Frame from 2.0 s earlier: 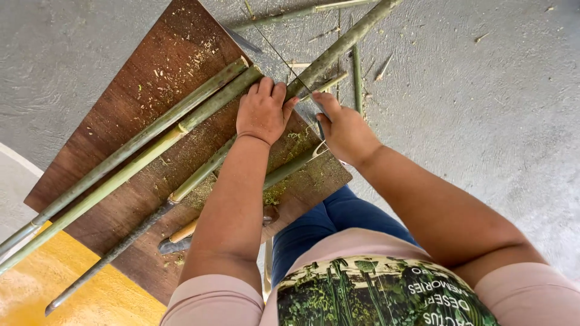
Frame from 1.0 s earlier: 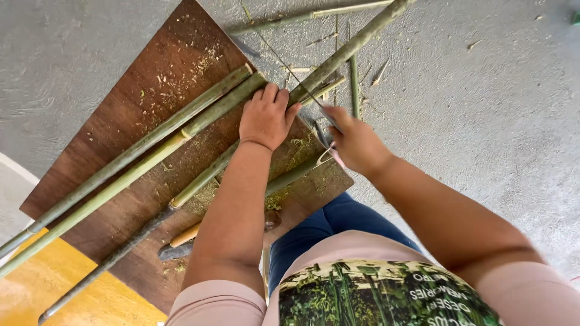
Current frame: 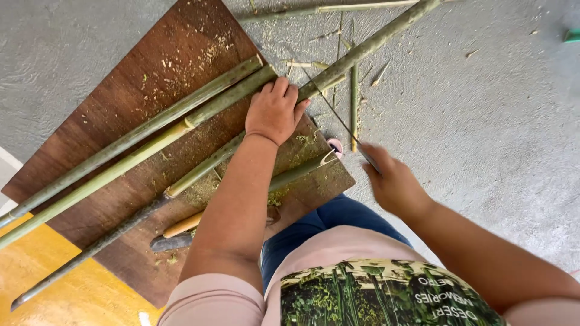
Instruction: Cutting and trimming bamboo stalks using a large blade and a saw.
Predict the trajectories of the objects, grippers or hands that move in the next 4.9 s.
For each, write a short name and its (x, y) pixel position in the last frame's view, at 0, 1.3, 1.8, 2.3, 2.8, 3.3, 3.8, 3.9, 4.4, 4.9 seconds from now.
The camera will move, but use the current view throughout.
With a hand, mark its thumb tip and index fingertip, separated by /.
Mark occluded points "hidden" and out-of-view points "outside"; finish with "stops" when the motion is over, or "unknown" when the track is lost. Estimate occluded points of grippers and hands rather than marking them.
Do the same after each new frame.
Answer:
hand saw with gray handle: (338, 118) (326, 88) (313, 72) (311, 73) (356, 146) (364, 142) (327, 94) (315, 79) (310, 74) (420, 161)
right hand: (365, 166)/(363, 147) (344, 130)/(344, 110) (336, 120)/(336, 102) (333, 116)/(332, 98) (380, 189)/(379, 168) (402, 197)/(400, 177) (349, 131)/(347, 113) (341, 123)/(341, 106) (336, 121)/(336, 104) (444, 219)/(451, 203)

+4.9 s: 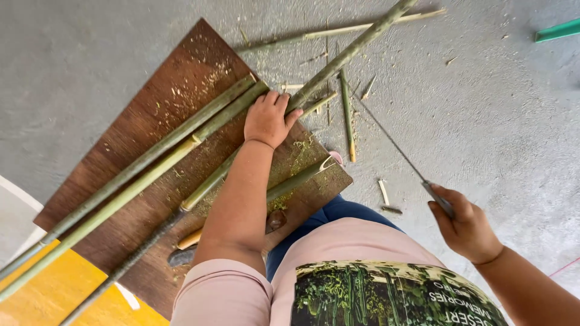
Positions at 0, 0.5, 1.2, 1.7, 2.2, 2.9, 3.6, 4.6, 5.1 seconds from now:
hand saw with gray handle: (402, 154) (402, 150) (355, 123) (451, 72) (447, 65) (441, 54) (347, 151) (342, 149) (341, 146)
long dark mottled bamboo stalk: (304, 94) (304, 88) (313, 98) (324, 120) (325, 119) (328, 122) (324, 128) stops
left hand: (302, 112)/(285, 98) (299, 105)/(285, 96) (304, 114)/(289, 113) (310, 135)/(299, 134) (315, 134)/(298, 130) (320, 141)/(304, 137) stops
right hand: (431, 205)/(435, 189) (417, 190)/(423, 169) (381, 165)/(380, 145) (417, 69)/(414, 77) (381, 60)/(382, 67) (417, 81)/(432, 73) (383, 191)/(371, 173) (380, 192)/(366, 170) (380, 191)/(367, 170)

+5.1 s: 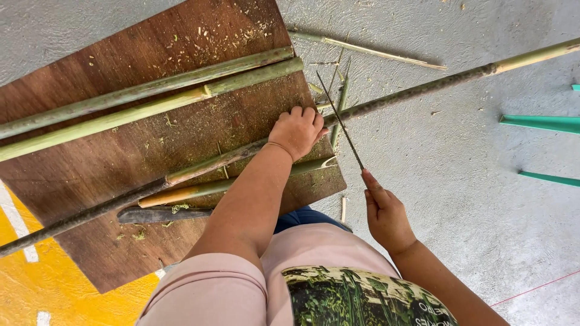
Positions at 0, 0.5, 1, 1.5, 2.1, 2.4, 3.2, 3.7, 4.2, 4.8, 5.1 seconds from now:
hand saw with gray handle: (350, 141) (354, 147) (352, 141) (348, 135) (350, 142) (347, 136) (346, 134) (342, 129) (337, 123) (339, 126) (333, 118)
right hand: (365, 195)/(362, 172) (369, 198)/(367, 174) (368, 192)/(366, 169) (366, 185)/(363, 163) (369, 192)/(367, 168) (366, 185)/(362, 163) (366, 183)/(363, 161) (360, 174)/(357, 154) (356, 165)/(353, 146) (358, 169)/(354, 149) (352, 160)/(348, 141)

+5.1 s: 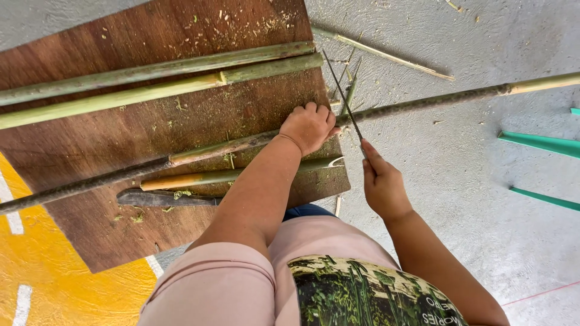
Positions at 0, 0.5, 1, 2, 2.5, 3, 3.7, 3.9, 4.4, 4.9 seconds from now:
hand saw with gray handle: (352, 118) (352, 120) (352, 120) (353, 120) (354, 123) (356, 130) (354, 108) (364, 139) (363, 137) (361, 119)
right hand: (365, 162)/(363, 142) (365, 166)/(364, 146) (365, 170)/(364, 148) (364, 172)/(364, 150) (365, 173)/(366, 152) (366, 183)/(366, 162) (361, 163)/(362, 141) (371, 196)/(373, 174) (371, 191)/(373, 169) (366, 173)/(369, 150)

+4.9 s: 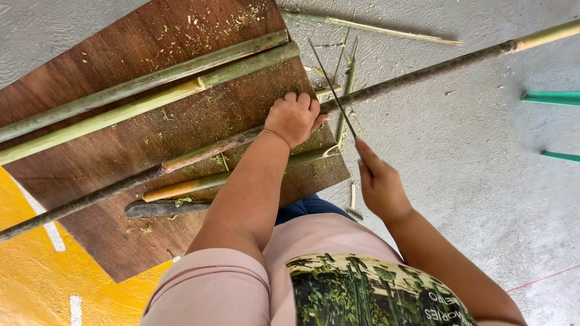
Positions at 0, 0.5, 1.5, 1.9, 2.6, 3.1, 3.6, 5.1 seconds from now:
hand saw with gray handle: (343, 110) (337, 95) (343, 103) (366, 149) (362, 144) (363, 148) (344, 104) (370, 160)
right hand: (359, 163)/(357, 139) (353, 144)/(350, 121) (358, 154)/(356, 131) (384, 202)/(382, 176) (382, 203)/(380, 177) (378, 204)/(377, 179) (361, 157)/(359, 133) (389, 212)/(391, 208)

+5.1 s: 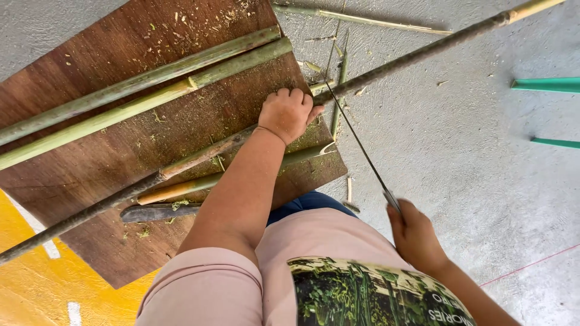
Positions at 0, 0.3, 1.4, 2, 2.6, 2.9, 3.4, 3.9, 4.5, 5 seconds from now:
hand saw with gray handle: (369, 159) (343, 111) (359, 140) (339, 107) (349, 115) (351, 112) (353, 111) (375, 110) (418, 53) (352, 32)
long dark mottled bamboo stalk: (333, 93) (334, 97) (330, 94) (332, 94) (326, 77) (327, 84) (318, 88) (331, 93) stops
left hand: (321, 109)/(299, 109) (322, 110)/(299, 111) (321, 109)/(298, 105) (320, 105)/(297, 103) (317, 93)/(293, 99) (315, 102)/(294, 92) (292, 111)/(259, 97) (297, 133)/(282, 95) (300, 156)/(286, 113) (299, 135)/(287, 96)
right hand: (391, 210)/(392, 206) (359, 149)/(365, 157) (382, 191)/(387, 191) (355, 147)/(362, 153) (368, 161)/(375, 167) (371, 155)/(377, 163) (370, 154)/(374, 163) (379, 157)/(379, 155) (380, 102)/(388, 113) (357, 84)/(369, 77)

